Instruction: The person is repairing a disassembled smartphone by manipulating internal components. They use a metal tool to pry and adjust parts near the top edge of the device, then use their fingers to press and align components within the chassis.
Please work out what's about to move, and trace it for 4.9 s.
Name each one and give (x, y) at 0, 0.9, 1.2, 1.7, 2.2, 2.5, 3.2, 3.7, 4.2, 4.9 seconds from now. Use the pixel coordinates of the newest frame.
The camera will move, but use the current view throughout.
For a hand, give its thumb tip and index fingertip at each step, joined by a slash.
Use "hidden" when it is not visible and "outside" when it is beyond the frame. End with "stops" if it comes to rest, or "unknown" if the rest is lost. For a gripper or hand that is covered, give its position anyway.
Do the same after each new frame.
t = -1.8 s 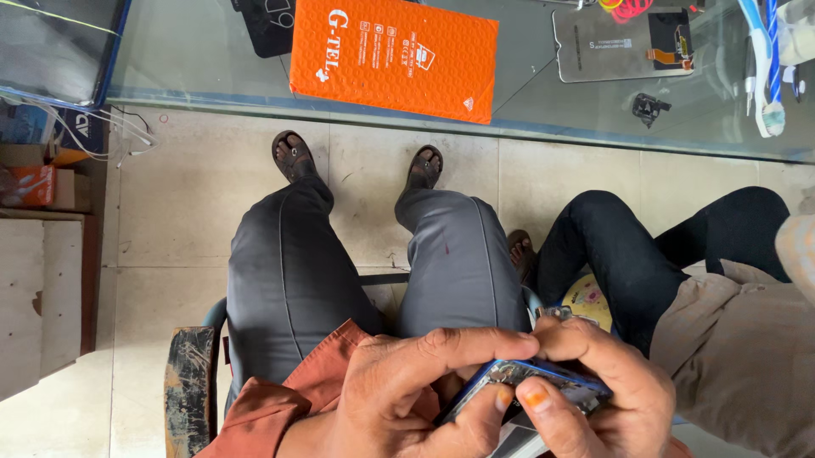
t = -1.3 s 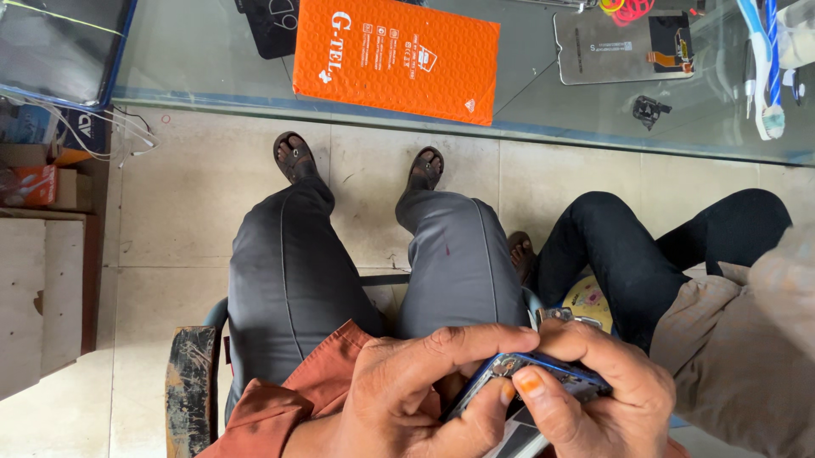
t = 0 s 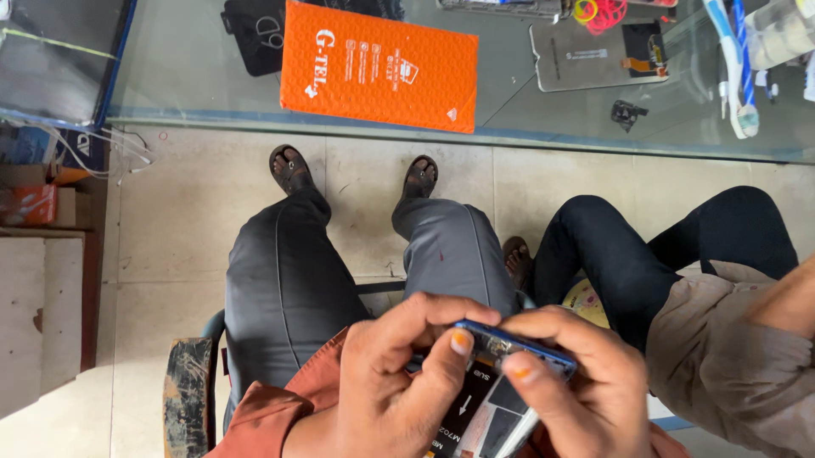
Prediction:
blue smartphone chassis: (490, 410) (495, 416) (502, 395) (531, 398) (534, 380) (521, 353) (515, 318) (529, 327) (527, 312) (509, 292)
left hand: (459, 335)/(482, 320) (463, 342)/(484, 328) (470, 354)/(480, 323) (477, 377)/(483, 355) (478, 368)/(496, 366) (462, 348)/(477, 322) (461, 261)/(465, 251) (484, 257)/(489, 256) (473, 230)/(490, 251) (471, 205)/(488, 219)
right hand: (515, 357)/(504, 337) (522, 360)/(519, 336) (524, 364)/(520, 332) (510, 395)/(523, 357) (512, 398)/(530, 362) (515, 347)/(525, 322) (531, 263)/(518, 239) (537, 255)/(521, 246) (535, 233)/(521, 225) (517, 196)/(513, 209)

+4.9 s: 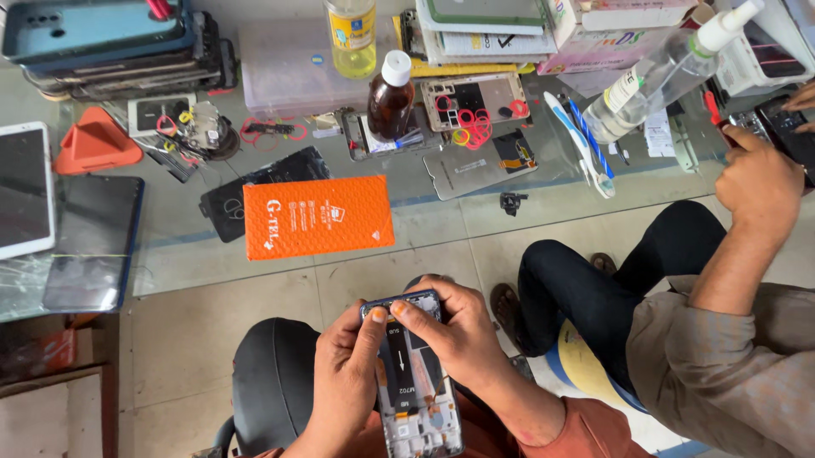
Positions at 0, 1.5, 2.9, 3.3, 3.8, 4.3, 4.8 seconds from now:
blue smartphone chassis: (413, 377) (398, 366) (389, 383) (390, 392) (391, 407) (389, 408) (395, 408)
left hand: (376, 316)/(395, 321) (364, 318)/(379, 324) (357, 324)/(373, 332) (364, 345)/(369, 362) (367, 363)/(374, 373) (363, 360)/(377, 369) (367, 366)/(384, 366)
right hand: (399, 307)/(403, 315) (425, 300)/(417, 265) (425, 211)/(429, 204) (417, 212)/(421, 206) (421, 203)/(427, 201) (462, 253)/(454, 251) (486, 333)/(480, 307)

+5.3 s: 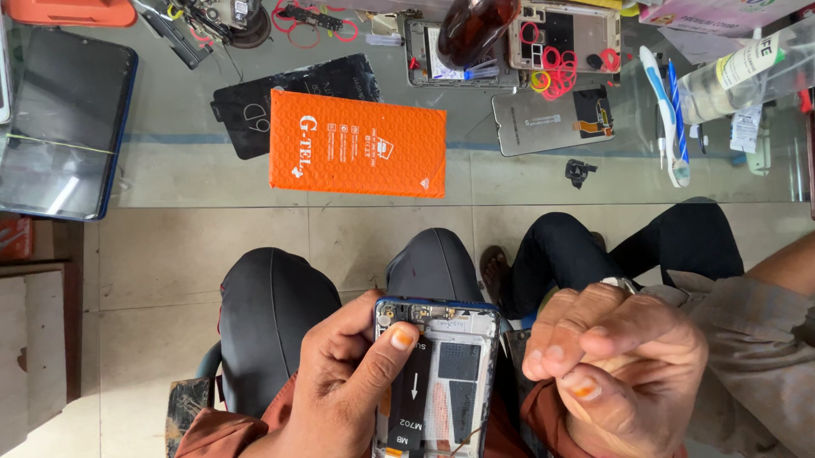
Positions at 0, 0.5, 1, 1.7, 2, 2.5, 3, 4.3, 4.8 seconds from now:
blue smartphone chassis: (433, 388) (427, 385) (423, 370) (422, 363) (418, 362) (425, 359) (460, 375) (474, 421) (477, 428)
left hand: (405, 333)/(422, 334) (401, 327)/(410, 336) (394, 310)/(401, 322) (395, 304)/(404, 315) (390, 299)/(404, 311) (410, 293)/(405, 315) (434, 344)/(451, 317) (454, 407)/(483, 375) (459, 418)/(475, 339)
right hand: (572, 373)/(592, 337) (512, 210)/(524, 200) (471, 140)/(473, 128) (468, 141)/(470, 130) (477, 139)/(477, 123) (432, 307)/(436, 263) (466, 299)/(475, 266) (469, 354)/(485, 309) (460, 361)/(477, 314)

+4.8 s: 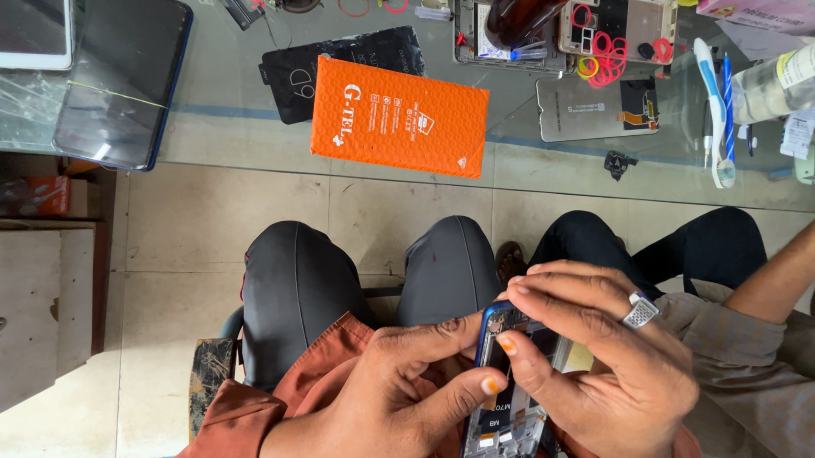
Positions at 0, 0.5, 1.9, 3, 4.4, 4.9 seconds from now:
blue smartphone chassis: (512, 394) (513, 393) (489, 374) (478, 341) (456, 166) (449, 162)
left hand: (492, 385)/(511, 311) (501, 388)/(510, 320) (470, 311)/(472, 315) (461, 296)/(475, 296) (439, 77)/(432, 112) (434, 84)/(416, 120)
right hand: (500, 328)/(524, 281) (505, 323)/(530, 279) (478, 296)/(479, 272) (507, 289)/(503, 255) (499, 147)/(488, 138) (492, 141)/(480, 140)

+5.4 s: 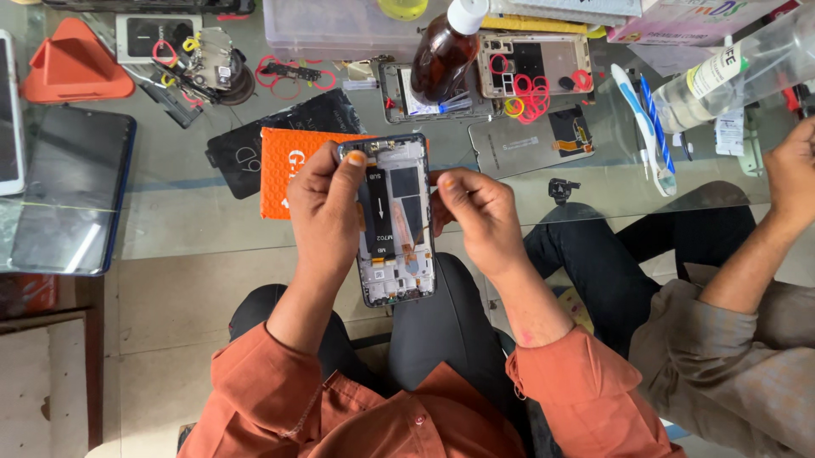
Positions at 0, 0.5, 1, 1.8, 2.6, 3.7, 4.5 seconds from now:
blue smartphone chassis: (388, 220) (358, 203) (364, 210) (330, 200) (341, 212) stops
small red-capped screwdriver: (390, 103) (390, 103) (390, 103) (390, 103) (390, 103) (393, 107) (435, 184)
left hand: (354, 158)/(362, 180) (306, 132)/(328, 145) (331, 133)/(345, 151) (287, 117)/(311, 127) (302, 133)/(327, 137) (301, 133)/(323, 141) (301, 135)/(323, 145)
right hand: (444, 185)/(426, 186) (411, 228)/(412, 201) (409, 219)/(411, 197) (406, 214)/(409, 191) (415, 149)/(414, 126) (399, 114)/(404, 107) (461, 187)/(445, 182)

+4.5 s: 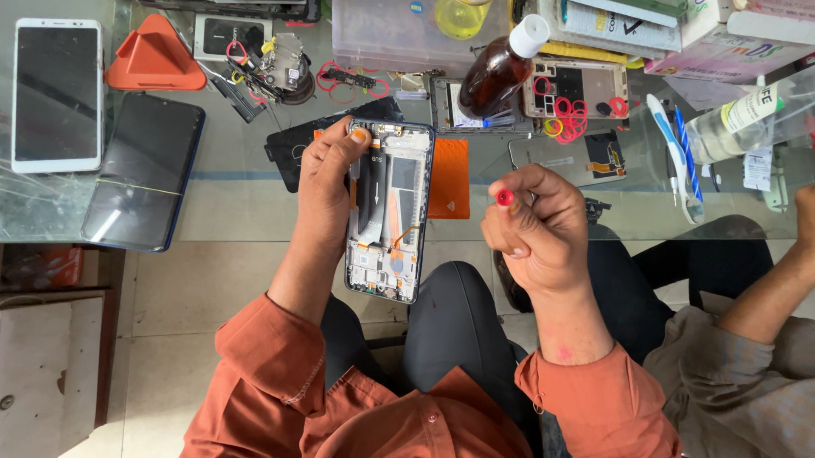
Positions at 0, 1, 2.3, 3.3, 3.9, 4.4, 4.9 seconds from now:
blue smartphone chassis: (387, 211) (401, 219) (413, 216) (431, 228) (455, 319) (494, 413) (496, 425)
small red-capped screwdriver: (504, 197) (440, 120) (434, 109) stops
left hand: (360, 135)/(379, 147) (382, 147)/(381, 166) (399, 147)/(387, 176) (413, 157)/(416, 181) (425, 253)/(436, 269) (459, 381)/(478, 338) (457, 398)/(473, 341)
right hand: (513, 201)/(498, 194) (443, 121)/(448, 109) (444, 209)/(444, 194) (459, 228)/(458, 215) (493, 305)/(490, 266) (506, 356)/(497, 319) (514, 359)/(503, 331)

